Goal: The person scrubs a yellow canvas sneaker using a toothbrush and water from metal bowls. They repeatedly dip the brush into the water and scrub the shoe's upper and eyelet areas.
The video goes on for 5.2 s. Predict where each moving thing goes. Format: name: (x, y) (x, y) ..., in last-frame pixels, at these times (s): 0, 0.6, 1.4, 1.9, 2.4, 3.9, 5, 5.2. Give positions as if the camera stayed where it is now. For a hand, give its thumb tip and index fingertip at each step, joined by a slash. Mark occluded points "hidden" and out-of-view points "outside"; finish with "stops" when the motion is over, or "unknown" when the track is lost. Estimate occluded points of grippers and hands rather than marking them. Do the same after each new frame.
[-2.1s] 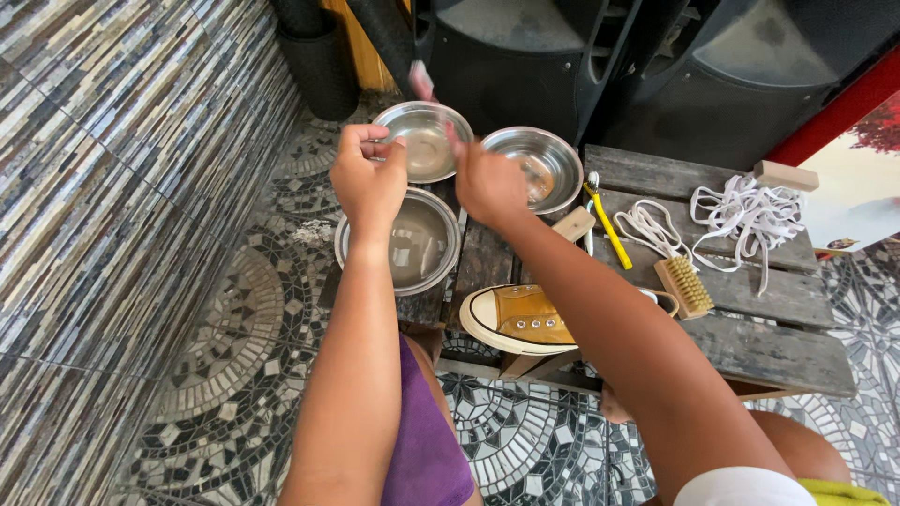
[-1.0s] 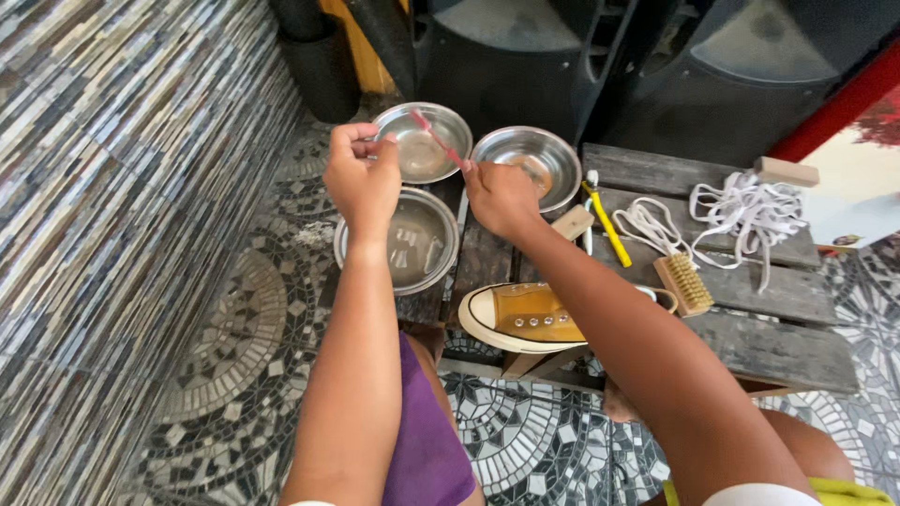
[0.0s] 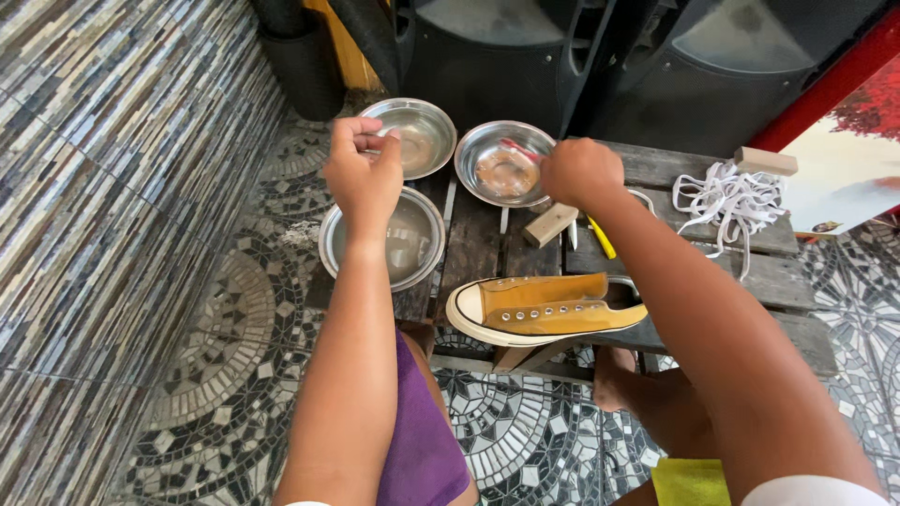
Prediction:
red toothbrush: (530, 155) (523, 190) (537, 148) (538, 169) (550, 173) (556, 170) (557, 172) (561, 159)
left hand: (393, 135)/(378, 130) (413, 132)/(398, 126) (407, 134)/(392, 127) (393, 135)/(375, 128) (387, 142)/(369, 134) (433, 141)/(418, 136) (572, 317)/(584, 300) (587, 324)/(593, 299)
right hand: (543, 159)/(563, 170) (536, 185)/(553, 188) (553, 156)/(549, 182) (552, 178)/(562, 199) (568, 193)/(578, 203) (566, 177)/(576, 198) (576, 181)/(585, 203) (581, 170)/(589, 190)

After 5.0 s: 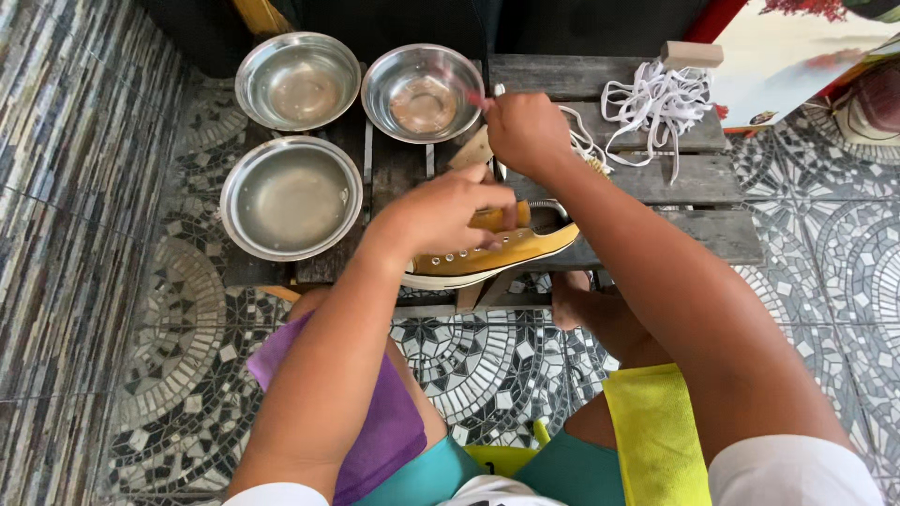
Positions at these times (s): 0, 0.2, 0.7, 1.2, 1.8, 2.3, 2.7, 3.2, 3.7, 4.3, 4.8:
red toothbrush: (471, 96) (472, 79) (490, 79) (564, 113) (522, 199) (496, 201) (485, 219) (511, 206) (503, 205) stops
yellow canvas sneaker: (481, 250) (482, 249) (490, 235) (462, 244) stops
left hand: (494, 249)/(504, 229) (510, 253)/(516, 226) (498, 210)/(504, 221) (472, 191)/(476, 194) (470, 187)/(464, 196) stops
right hand: (491, 102)/(506, 126) (493, 89)/(508, 111) (517, 89)/(530, 115) (602, 140)/(597, 136) (540, 190)/(540, 180) (507, 197)/(527, 186) (493, 220)/(510, 212) (526, 208)/(539, 193) (519, 206)/(540, 188) (523, 195)/(548, 177) (520, 202)/(545, 184)

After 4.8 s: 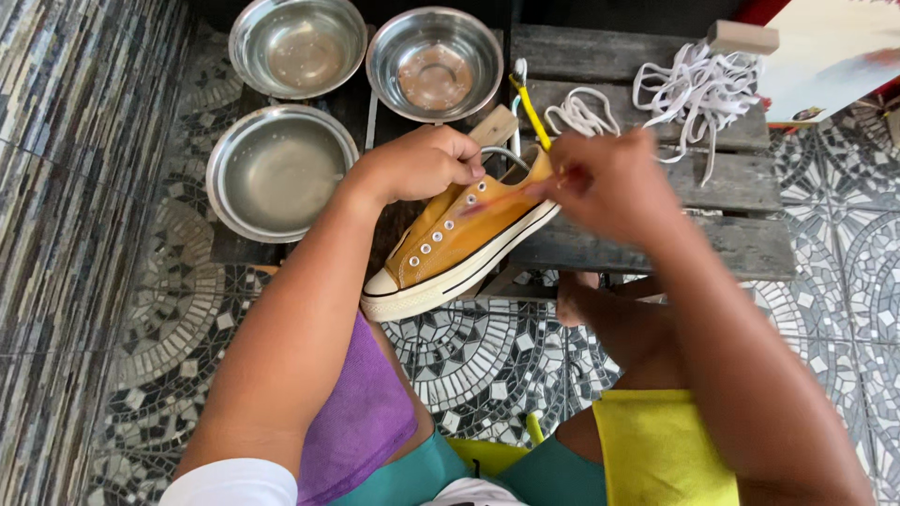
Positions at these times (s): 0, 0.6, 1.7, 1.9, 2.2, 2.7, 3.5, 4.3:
red toothbrush: (515, 194) (473, 227) (507, 201) (470, 220) (497, 208) (474, 237) (513, 219) (506, 230)
right hand: (530, 199)/(560, 180) (480, 226)/(506, 213) (519, 199)/(543, 181) (473, 224)/(496, 210) (497, 209)/(527, 186) (483, 227)/(502, 213) (521, 216)/(546, 196) (518, 228)/(529, 206)

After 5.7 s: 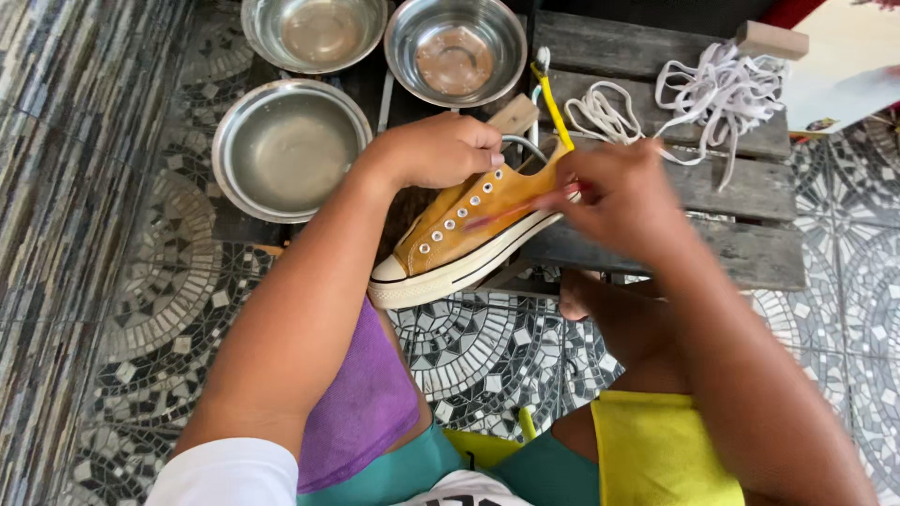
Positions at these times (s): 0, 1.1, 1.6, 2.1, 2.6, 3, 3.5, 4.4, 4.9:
red toothbrush: (523, 207) (494, 233) (514, 204) (489, 236) (521, 185) (512, 194) (487, 231) (513, 201) (504, 213)
right hand: (532, 208)/(558, 192) (493, 233)/(516, 204) (520, 202)/(549, 183) (491, 229)/(512, 212) (532, 188)/(564, 171) (526, 192)/(552, 176) (495, 226)/(516, 210) (519, 201)/(544, 172) (508, 212)/(526, 192)

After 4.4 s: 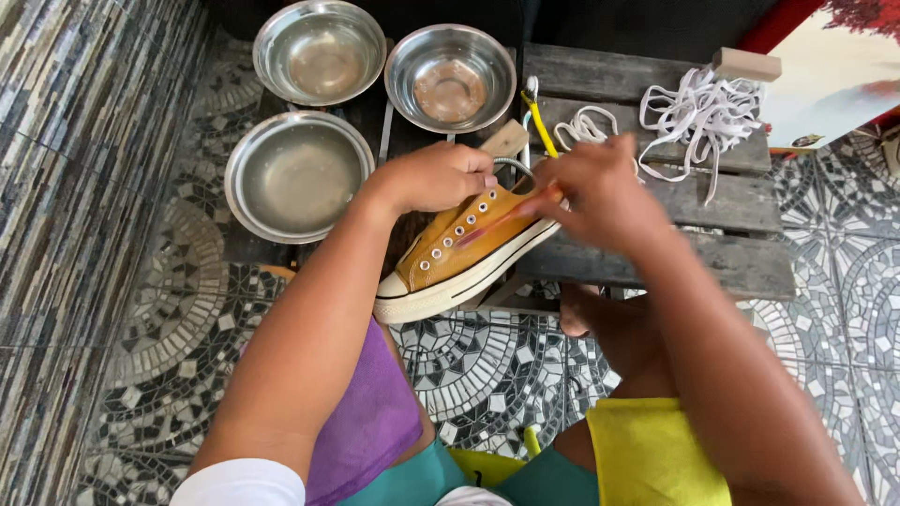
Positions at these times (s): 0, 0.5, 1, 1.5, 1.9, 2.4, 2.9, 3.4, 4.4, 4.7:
red toothbrush: (508, 216) (499, 228) (507, 216) (488, 240) (573, 183) (593, 162) (588, 150) (536, 122) (363, 137) (368, 140)
yellow canvas sneaker: (471, 243) (473, 243) (472, 243) (471, 242) (475, 245) (466, 245) (469, 243) (464, 246) (458, 279) (466, 272)
left hand: (487, 182)/(495, 193) (488, 184)/(491, 198) (487, 183)/(488, 197) (489, 184)/(490, 195) (488, 198)/(488, 200) (482, 190)/(481, 203) (484, 195)/(484, 203) (482, 228)/(476, 183) (411, 269)/(371, 237) (465, 274)/(447, 249)
right hand: (513, 216)/(535, 189) (503, 227)/(519, 208) (509, 221)/(530, 197) (494, 234)/(516, 215) (584, 185)/(611, 170) (610, 168)/(633, 157) (606, 156)/(626, 155) (560, 133)/(585, 133) (373, 133)/(402, 118) (385, 137)/(407, 124)

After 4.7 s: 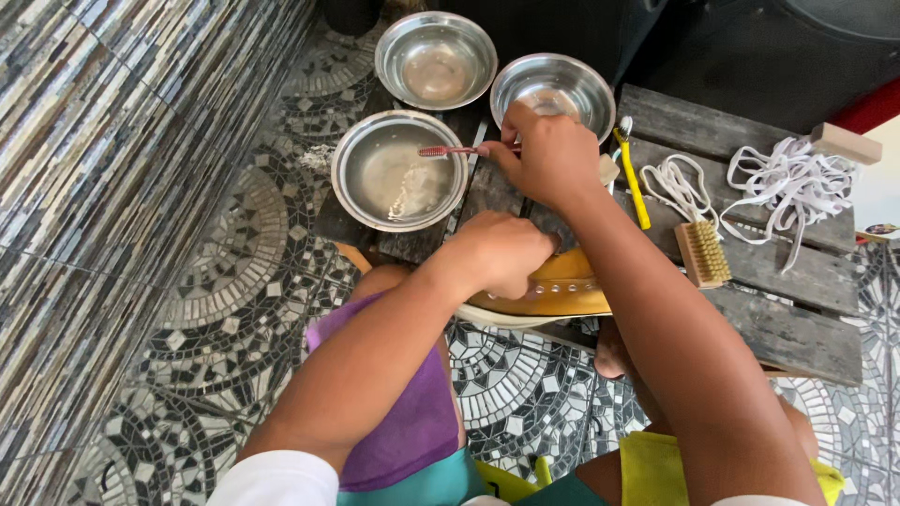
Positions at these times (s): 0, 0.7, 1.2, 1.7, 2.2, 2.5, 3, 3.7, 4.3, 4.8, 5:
red toothbrush: (471, 149) (437, 150) (432, 148) (440, 141) (452, 141) (452, 151) (463, 148) (463, 131) (460, 137) (497, 130) (579, 109)
yellow canvas sneaker: (541, 290) (528, 264) stops
left hand: (541, 292)/(524, 264) (391, 82)/(377, 78) (387, 98)/(355, 77) (370, 82)/(336, 67) (369, 77)/(337, 62) (374, 74)/(342, 59) (365, 64)/(331, 51) (366, 64)/(330, 49) (370, 62)/(334, 47) (398, 63)/(367, 49) (456, 85)/(432, 74)
right hand: (488, 149)/(511, 141) (443, 142)/(468, 121) (440, 143)/(472, 128) (457, 142)/(489, 152) (476, 133)/(501, 159) (480, 152)/(499, 159) (479, 157)/(509, 169) (483, 140)/(498, 172) (488, 148)/(511, 178) (528, 129)/(544, 181) (595, 120)/(622, 134)

